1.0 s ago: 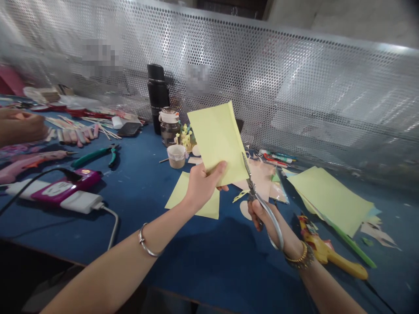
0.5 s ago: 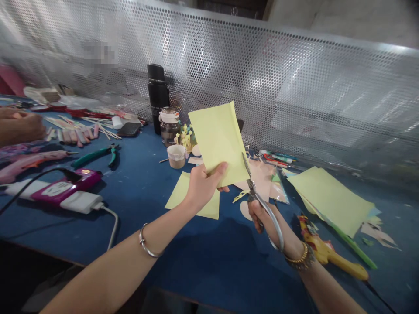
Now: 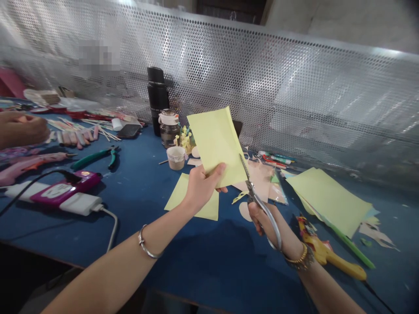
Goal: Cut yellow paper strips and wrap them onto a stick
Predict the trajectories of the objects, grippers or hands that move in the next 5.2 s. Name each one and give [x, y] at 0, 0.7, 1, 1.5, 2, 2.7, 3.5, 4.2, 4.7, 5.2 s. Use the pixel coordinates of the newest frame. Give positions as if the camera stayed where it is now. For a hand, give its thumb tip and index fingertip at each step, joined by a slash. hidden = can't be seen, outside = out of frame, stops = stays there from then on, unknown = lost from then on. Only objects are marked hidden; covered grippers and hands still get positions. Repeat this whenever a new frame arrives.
yellow paper sheet: [217, 146] [212, 151] [214, 154] [214, 154] [215, 153] [215, 154] [220, 159] [221, 158] [221, 159] [225, 163]
left hand: [226, 165]/[226, 172] [220, 160]/[218, 159] [222, 162]/[219, 161] [221, 163]/[219, 162] [221, 162]/[219, 161] [221, 162]/[218, 162] [227, 167]/[224, 165] [226, 167]/[224, 166] [225, 167]/[223, 166] [230, 171]/[228, 168]

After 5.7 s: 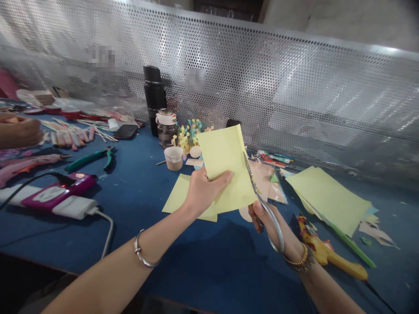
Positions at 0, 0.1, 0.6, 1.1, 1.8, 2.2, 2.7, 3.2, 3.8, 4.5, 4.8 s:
yellow paper sheet: [227, 167] [227, 167] [227, 166] [227, 167] [227, 165] [222, 170] [233, 181] stops
left hand: [232, 174]/[229, 172] [232, 174]/[229, 172] [232, 174]/[230, 172] [231, 174]/[230, 173] [230, 171]/[229, 173] [221, 163]/[220, 166] [230, 172]/[229, 175] [228, 169]/[228, 178] stops
right hand: [253, 202]/[254, 219] [253, 202]/[255, 220] [253, 203]/[256, 222] [251, 203]/[259, 226] [249, 203]/[256, 221] [249, 204]/[254, 220] [257, 203]/[257, 230] [258, 202]/[254, 223] [258, 202]/[255, 226] [257, 202]/[257, 229] [257, 203]/[258, 230]

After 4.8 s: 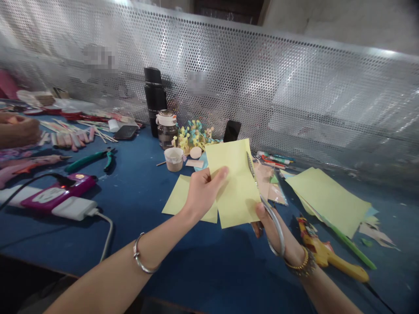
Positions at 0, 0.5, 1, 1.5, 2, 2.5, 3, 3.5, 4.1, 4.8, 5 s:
yellow paper sheet: [233, 182] [233, 181] [232, 182] [232, 182] [229, 190] [233, 195] stops
left hand: [228, 169]/[228, 179] [228, 169]/[228, 180] [227, 169]/[226, 182] [227, 168]/[226, 183] [228, 170]/[226, 169] [234, 175]/[232, 174] stops
right hand: [256, 204]/[258, 232] [256, 204]/[260, 234] [254, 204]/[259, 232] [252, 204]/[256, 226] [253, 207]/[255, 226] [255, 203]/[244, 209] [254, 203]/[244, 213] [257, 204]/[248, 219] [255, 204]/[247, 215] stops

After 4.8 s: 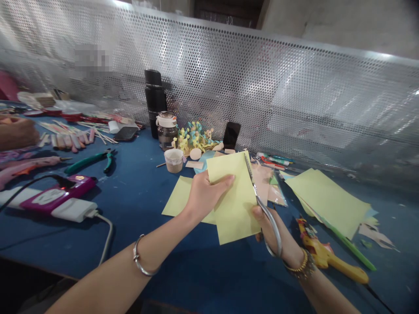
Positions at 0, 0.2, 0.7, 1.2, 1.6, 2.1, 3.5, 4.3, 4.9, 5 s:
yellow paper sheet: [233, 196] [233, 196] [234, 197] [234, 199] [235, 199] [235, 198] [170, 194] [176, 198] stops
metal scissors: [258, 199] [258, 198] [258, 198] [259, 199] [260, 198] [260, 197] [269, 208] [280, 191] stops
yellow paper strip: hidden hidden hidden hidden hidden hidden [214, 184] [223, 192] [228, 214] [234, 209]
left hand: [235, 177]/[232, 176] [234, 177]/[232, 176] [235, 178]/[232, 177] [236, 179]/[233, 178] [236, 179]/[234, 178] [236, 180]/[233, 179] [180, 178]/[181, 158] [218, 184]/[218, 187] [243, 197]/[242, 195] [240, 186]/[237, 190]
right hand: [252, 206]/[246, 216] [252, 206]/[247, 217] [250, 205]/[249, 218] [253, 205]/[251, 218] [254, 204]/[249, 216] [252, 204]/[254, 220] [265, 224]/[273, 227] [284, 198]/[284, 195] [256, 197]/[253, 197] [263, 196]/[260, 196]

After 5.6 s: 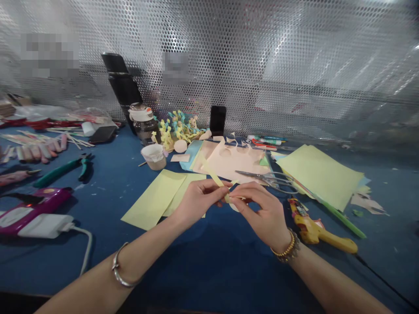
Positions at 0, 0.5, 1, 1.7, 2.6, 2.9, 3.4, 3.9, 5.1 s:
yellow paper strip: [217, 180] [242, 185] [214, 211] [213, 214] [214, 212] [214, 214] [220, 203] [230, 194] [214, 214]
yellow paper-wrapped stick: [229, 194] [236, 195] [235, 187] stops
left hand: [231, 189]/[227, 197] [237, 199]/[235, 190] [236, 191]/[234, 199] [235, 194]/[233, 196] [232, 189]/[230, 190] [231, 187]/[228, 189] [233, 191]/[232, 185] [233, 193]/[231, 191] [232, 190]/[228, 189]
right hand: [235, 198]/[231, 198] [241, 188]/[246, 170] [245, 192]/[240, 183] [243, 189]/[239, 187] [232, 195]/[231, 192] [237, 192]/[235, 189] [234, 195]/[234, 193] stops

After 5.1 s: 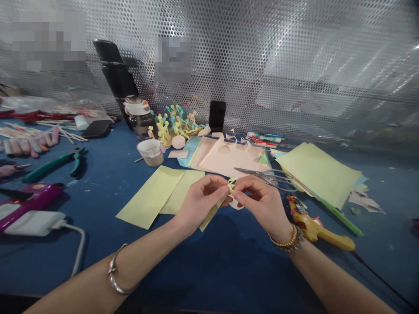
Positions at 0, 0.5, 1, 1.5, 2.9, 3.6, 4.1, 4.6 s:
yellow paper strip: [213, 212] [213, 216] [214, 215] [228, 193] [220, 209] [219, 210] [216, 212] [220, 214]
left hand: [231, 187]/[228, 187] [231, 188]/[224, 181] [230, 193]/[225, 178] [229, 191]/[224, 178] [229, 185]/[227, 193] [233, 188]/[231, 194] [233, 189]/[229, 189] [231, 189]/[229, 190]

